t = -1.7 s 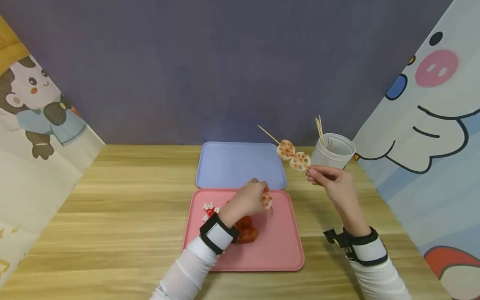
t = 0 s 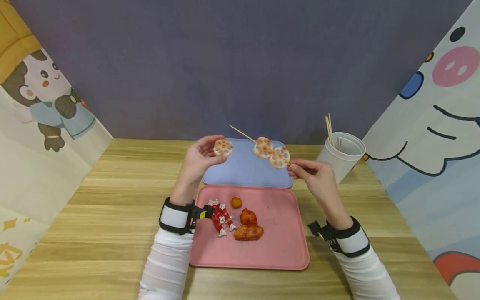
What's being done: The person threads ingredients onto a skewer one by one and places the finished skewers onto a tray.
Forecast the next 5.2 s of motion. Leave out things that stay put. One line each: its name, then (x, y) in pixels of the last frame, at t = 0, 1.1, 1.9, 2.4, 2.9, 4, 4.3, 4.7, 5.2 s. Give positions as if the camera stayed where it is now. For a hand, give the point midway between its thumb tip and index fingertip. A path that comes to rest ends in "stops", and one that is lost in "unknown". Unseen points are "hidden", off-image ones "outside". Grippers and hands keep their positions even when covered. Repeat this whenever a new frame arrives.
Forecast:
bamboo skewer with lotus root slices: (268, 151) (267, 163) (267, 164) (267, 165) (267, 165) (267, 165) stops
lotus root slice: (223, 148) (215, 140) (217, 142) (222, 144) (224, 145) (233, 149) (234, 150) stops
left hand: (225, 147) (217, 137) (219, 139) (224, 142) (226, 143) (234, 148) (234, 149) (233, 151) (235, 154)
right hand: (294, 164) (295, 175) (296, 177) (296, 177) (296, 178) (297, 178) stops

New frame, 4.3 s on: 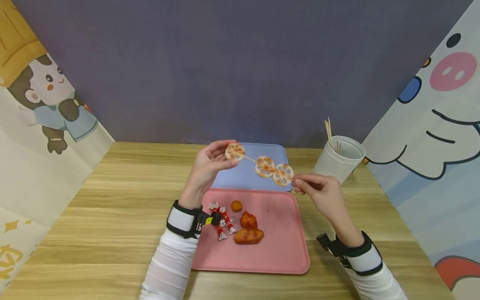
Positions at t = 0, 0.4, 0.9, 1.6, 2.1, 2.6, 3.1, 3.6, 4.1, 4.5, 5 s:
left hand: (235, 151) (233, 153) (236, 156) (230, 153) (232, 154) (235, 155) (233, 154) (231, 154) (231, 152) (232, 156) (227, 156)

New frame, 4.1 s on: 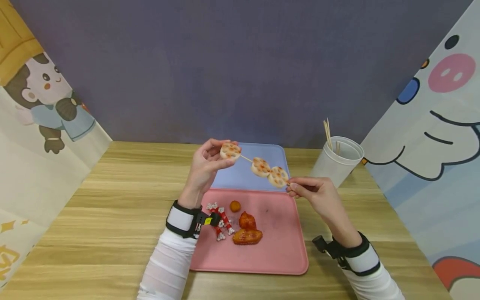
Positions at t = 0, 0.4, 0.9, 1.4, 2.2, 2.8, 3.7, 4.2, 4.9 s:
bamboo skewer with lotus root slices: (264, 169) (264, 171) (264, 172) (260, 172) (258, 172) (269, 163) (272, 161) (269, 164) (268, 165)
lotus root slice: (230, 151) (231, 154) (226, 154) (242, 162) (242, 161) (262, 150) (268, 150) (265, 155) (266, 155)
left hand: (230, 153) (232, 156) (226, 156) (244, 164) (244, 161) (217, 150) (173, 163) (156, 168) (154, 168)
right hand: (294, 184) (295, 184) (297, 184) (294, 185) (286, 194) (285, 187) (282, 179) (278, 181) (276, 184)

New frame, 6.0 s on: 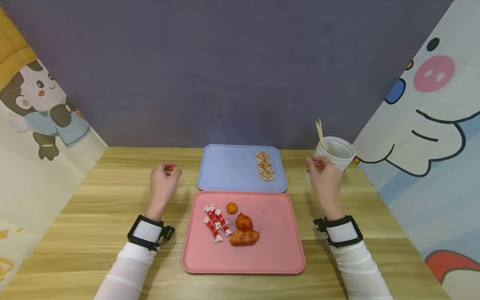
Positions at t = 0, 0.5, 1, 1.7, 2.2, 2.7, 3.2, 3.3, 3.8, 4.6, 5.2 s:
bamboo skewer: hidden hidden (330, 147) (332, 150) (342, 150) (352, 148) (354, 150) (353, 150) (305, 155) (270, 167) (258, 150)
left hand: (177, 168) (193, 162) (198, 159) (198, 158) (202, 153) (207, 151) (214, 150) (216, 150) (229, 151) (261, 173) (256, 162)
right hand: (313, 159) (340, 148) (337, 145) (341, 144) (354, 137) (375, 137) (386, 140) (386, 141) (334, 149) (290, 162) (285, 160)

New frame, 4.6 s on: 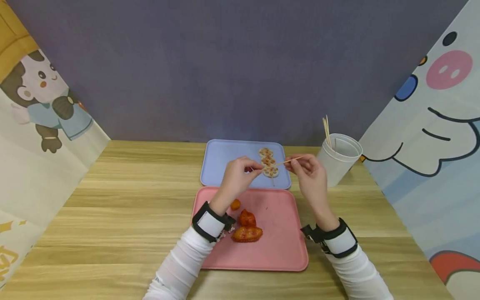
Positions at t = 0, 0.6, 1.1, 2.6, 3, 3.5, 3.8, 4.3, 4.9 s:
bamboo skewer: (275, 164) (263, 146) (244, 145) (279, 158) (286, 162) (289, 161) (289, 161) (287, 159) (275, 154)
red-orange chicken chunk: (247, 218) (247, 218) (247, 218) (247, 218) (249, 217) (249, 218) (250, 217) (247, 208) (232, 168)
left hand: (265, 170) (260, 159) (255, 154) (257, 206) (252, 218) (252, 221) (253, 221) (252, 213) (235, 169)
right hand: (296, 159) (291, 158) (285, 177) (313, 187) (322, 190) (324, 189) (324, 189) (323, 187) (319, 176)

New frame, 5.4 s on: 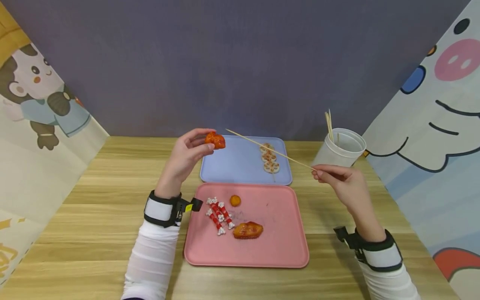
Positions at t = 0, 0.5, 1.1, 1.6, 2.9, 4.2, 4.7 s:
bamboo skewer: (271, 150) (270, 154) (269, 155) (270, 156) (269, 155) (261, 156) (262, 157)
red-orange chicken chunk: (215, 141) (209, 129) (211, 130) (210, 129) (214, 131) (238, 144) (250, 150)
left hand: (215, 138) (208, 124) (212, 126) (209, 126) (214, 127) (238, 140) (252, 149)
right hand: (320, 170) (321, 173) (321, 175) (321, 175) (322, 176) (308, 181) (305, 182)

